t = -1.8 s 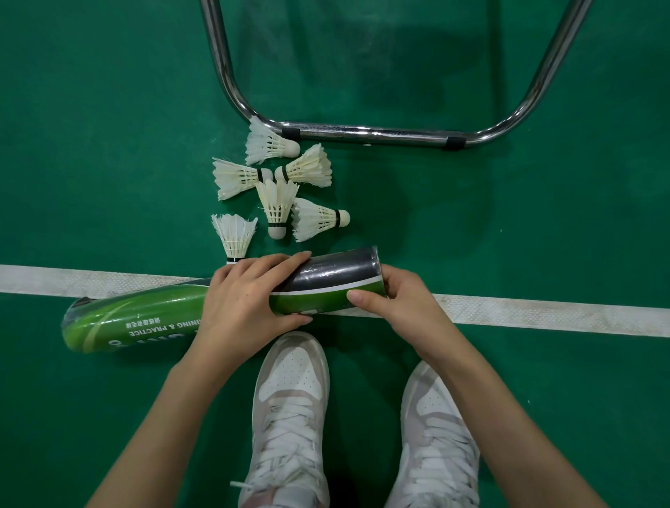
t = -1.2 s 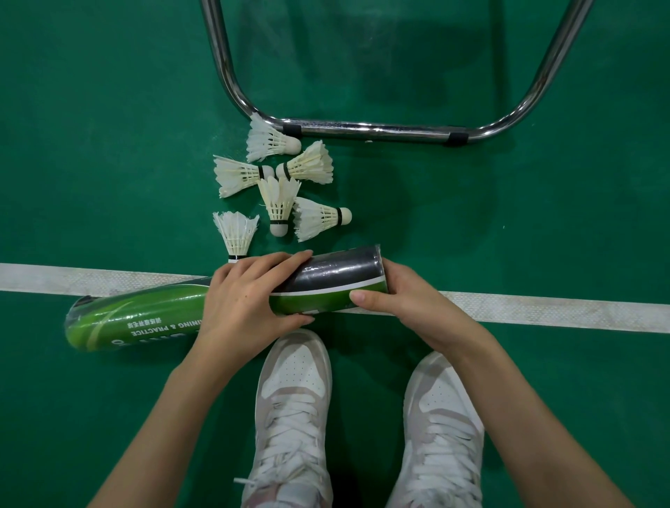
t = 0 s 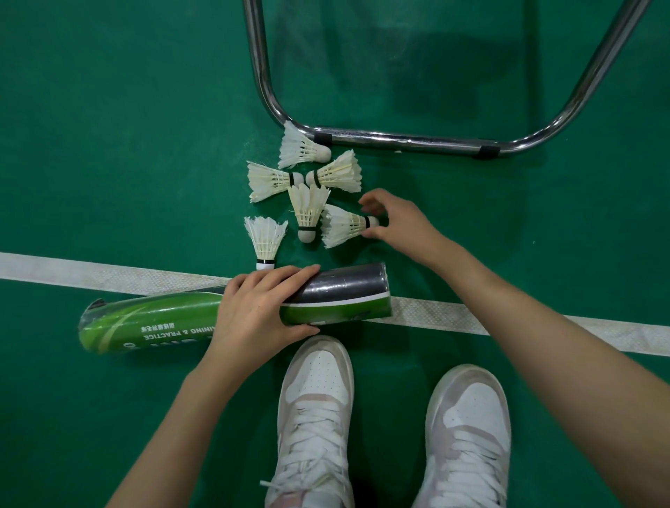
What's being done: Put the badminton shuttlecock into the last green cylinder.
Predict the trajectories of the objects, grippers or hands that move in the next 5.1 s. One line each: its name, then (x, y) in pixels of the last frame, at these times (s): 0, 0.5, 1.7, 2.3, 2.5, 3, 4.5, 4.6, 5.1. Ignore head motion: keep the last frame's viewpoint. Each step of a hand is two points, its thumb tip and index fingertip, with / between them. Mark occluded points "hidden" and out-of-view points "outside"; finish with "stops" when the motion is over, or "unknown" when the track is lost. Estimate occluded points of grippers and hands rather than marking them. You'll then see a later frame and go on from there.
white shuttlecock with black band: (347, 225) (398, 245) (398, 280) hidden hidden hidden hidden hidden hidden
cream shuttlecock with black band: (338, 174) (338, 174) (338, 174) (338, 174) (338, 174) (338, 174) (349, 179) (364, 181) (429, 238)
left hand: (317, 330)/(312, 264) (321, 333)/(315, 269) (321, 329)/(315, 263) (324, 326)/(317, 260) (323, 324)/(316, 257) (327, 325)/(320, 259) (318, 306)/(305, 244) (319, 307)/(305, 244) (319, 306)/(307, 239)
right hand: (361, 233)/(358, 202) (394, 275)/(419, 224) (399, 275)/(396, 279) (361, 298)/(359, 271) (362, 295)/(362, 269) (367, 298)/(353, 274) (361, 178)/(361, 171) (377, 183)/(375, 179) (453, 237)/(447, 237)

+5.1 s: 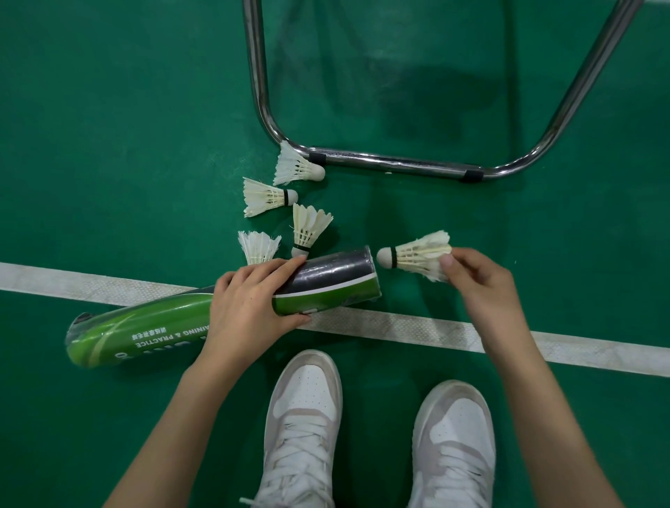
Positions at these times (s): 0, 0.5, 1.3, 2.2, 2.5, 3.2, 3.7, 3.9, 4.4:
green shuttlecock tube: (224, 311) (230, 314) (231, 316) (221, 314) (211, 317) (205, 317) (203, 316) (204, 316) (211, 317)
cream shuttlecock with black band: (417, 256) (388, 273) hidden hidden hidden hidden hidden hidden hidden
cream shuttlecock with black band: (308, 229) (308, 229) (308, 229) (308, 229) (308, 229) (312, 229) (384, 246) (381, 268) (365, 279)
left hand: (310, 319)/(299, 253) (317, 326)/(307, 257) (315, 332)/(306, 262) (309, 330)/(299, 263) (302, 322)/(291, 260) (297, 324)/(284, 263) (299, 320)/(283, 259) (299, 319)/(283, 259) (304, 319)/(290, 261)
right hand: (439, 255)/(433, 255) (364, 292)/(372, 277) (357, 302)/(354, 274) (352, 299)/(343, 273) (364, 263)/(363, 243) (323, 230)/(327, 223) (399, 247)/(398, 242) (392, 270)/(389, 264) (332, 302)/(352, 276)

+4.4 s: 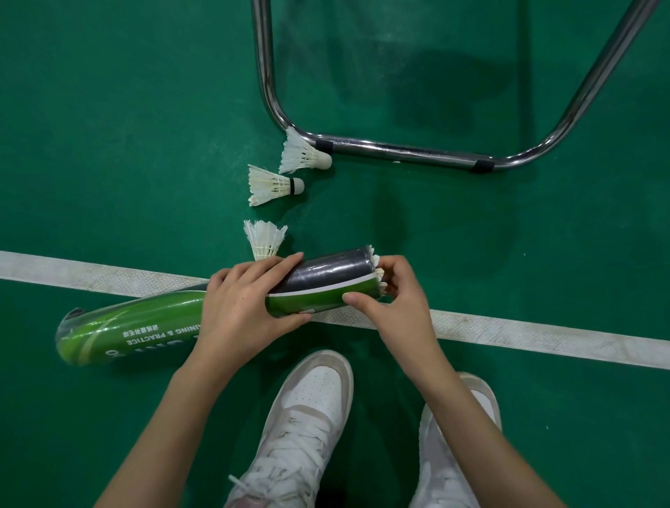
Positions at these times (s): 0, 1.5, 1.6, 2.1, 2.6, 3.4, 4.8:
green shuttlecock tube: (218, 308) (222, 311) (223, 311) (200, 320) (200, 322) (198, 320) (205, 320)
white shuttlecock with black band: (265, 240) (265, 240) (265, 240) (265, 240) (263, 245) (352, 218) (363, 279)
left hand: (313, 311)/(297, 252) (316, 317)/(302, 256) (316, 316)/(302, 256) (300, 326)/(285, 264) (294, 330)/(282, 267) (294, 326)/(281, 265) (301, 330)/(289, 267)
right hand: (342, 294)/(363, 268) (348, 297)/(351, 269) (352, 292)/(356, 267) (315, 231)/(317, 219) (269, 238)/(269, 226) (369, 217)/(368, 221) (343, 307)/(361, 279)

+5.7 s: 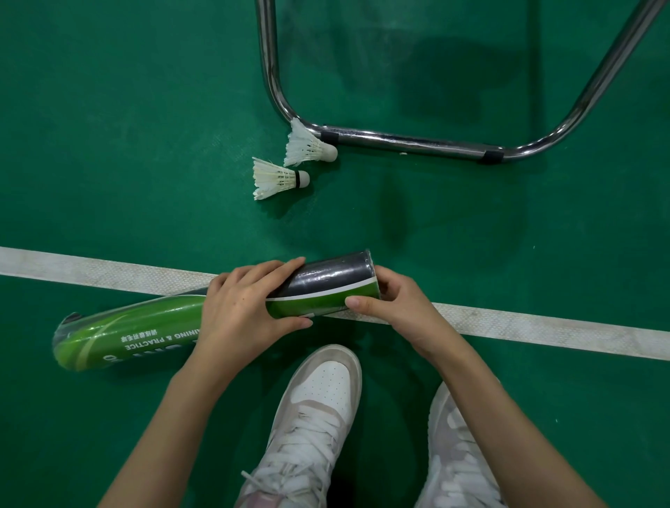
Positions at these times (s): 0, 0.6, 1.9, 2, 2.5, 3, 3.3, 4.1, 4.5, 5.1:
green shuttlecock tube: (216, 312) (216, 312) (218, 302) (218, 303) (219, 308) (213, 313) (211, 312) (223, 312) (227, 313) (230, 313)
all-white shuttlecock: (308, 146) (308, 146) (308, 146) (305, 149) (333, 183) (396, 249) (414, 260) (395, 272) (397, 276) hidden
left hand: (311, 321)/(298, 259) (313, 321)/(298, 257) (314, 305)/(296, 244) (314, 306)/(298, 244) (313, 315)/(298, 254) (312, 321)/(298, 260) (311, 320)/(297, 259) (323, 322)/(310, 259) (326, 321)/(312, 259) (329, 319)/(315, 260)
right hand: (344, 301)/(341, 269) (344, 302)/(331, 282) (316, 169)/(321, 137) (317, 170)/(320, 145) (335, 205)/(348, 173) (399, 266)/(409, 238) (417, 271)/(424, 271) (370, 294)/(379, 272) (360, 304)/(374, 273) (362, 306)/(359, 270)

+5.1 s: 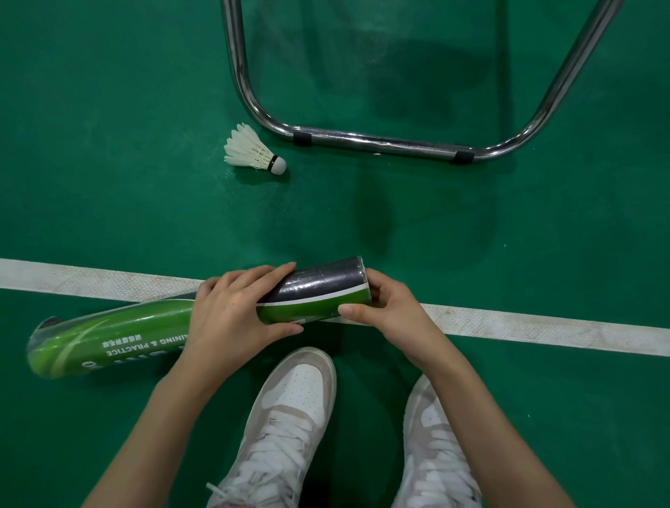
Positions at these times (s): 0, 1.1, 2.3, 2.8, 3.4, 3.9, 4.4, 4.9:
green shuttlecock tube: (199, 320) (195, 320) (172, 301) (173, 308) (189, 316) (190, 316) (193, 315) (200, 314)
cream shuttlecock with black band: (252, 153) (252, 153) (240, 153) (291, 165) (389, 257) (368, 259) (390, 255) (368, 258)
left hand: (303, 324)/(290, 263) (298, 325)/(285, 262) (276, 287)/(257, 226) (282, 298)/(263, 235) (301, 313)/(285, 250) (300, 316)/(284, 254) (300, 315)/(286, 253) (306, 316)/(291, 254)
right hand: (338, 309)/(334, 274) (331, 312)/(321, 274) (279, 196)/(266, 177) (324, 214)/(311, 191) (383, 310)/(377, 274) (375, 268)/(377, 229) (398, 255)/(410, 257) (367, 270)/(363, 272)

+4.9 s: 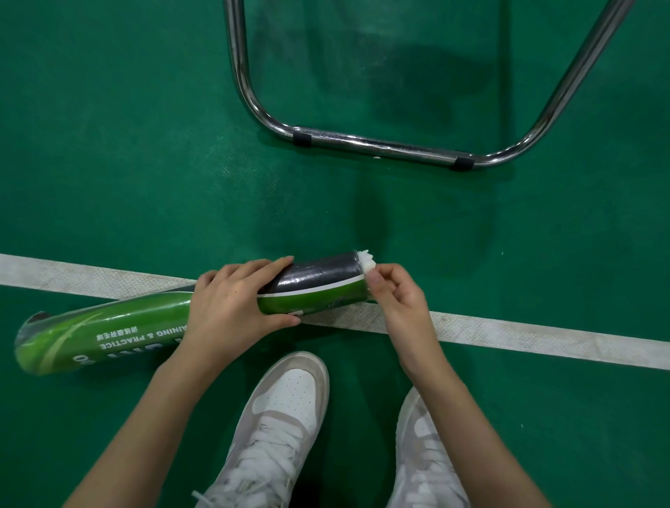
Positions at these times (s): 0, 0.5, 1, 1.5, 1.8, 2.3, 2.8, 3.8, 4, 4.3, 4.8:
green shuttlecock tube: (192, 315) (199, 315) (203, 315) (204, 314) (200, 309) (214, 266) (159, 24) hidden hidden hidden hidden
left hand: (301, 320)/(288, 256) (306, 324)/(294, 258) (309, 326)/(297, 258) (313, 322)/(298, 258) (312, 317)/(294, 251) (311, 276)/(288, 186) (410, 84)/outside unknown
right hand: (365, 274)/(360, 277) (333, 298)/(353, 273) (336, 299)/(340, 270) (339, 301)/(339, 270) (347, 295)/(344, 260) (377, 228)/(383, 210) unknown

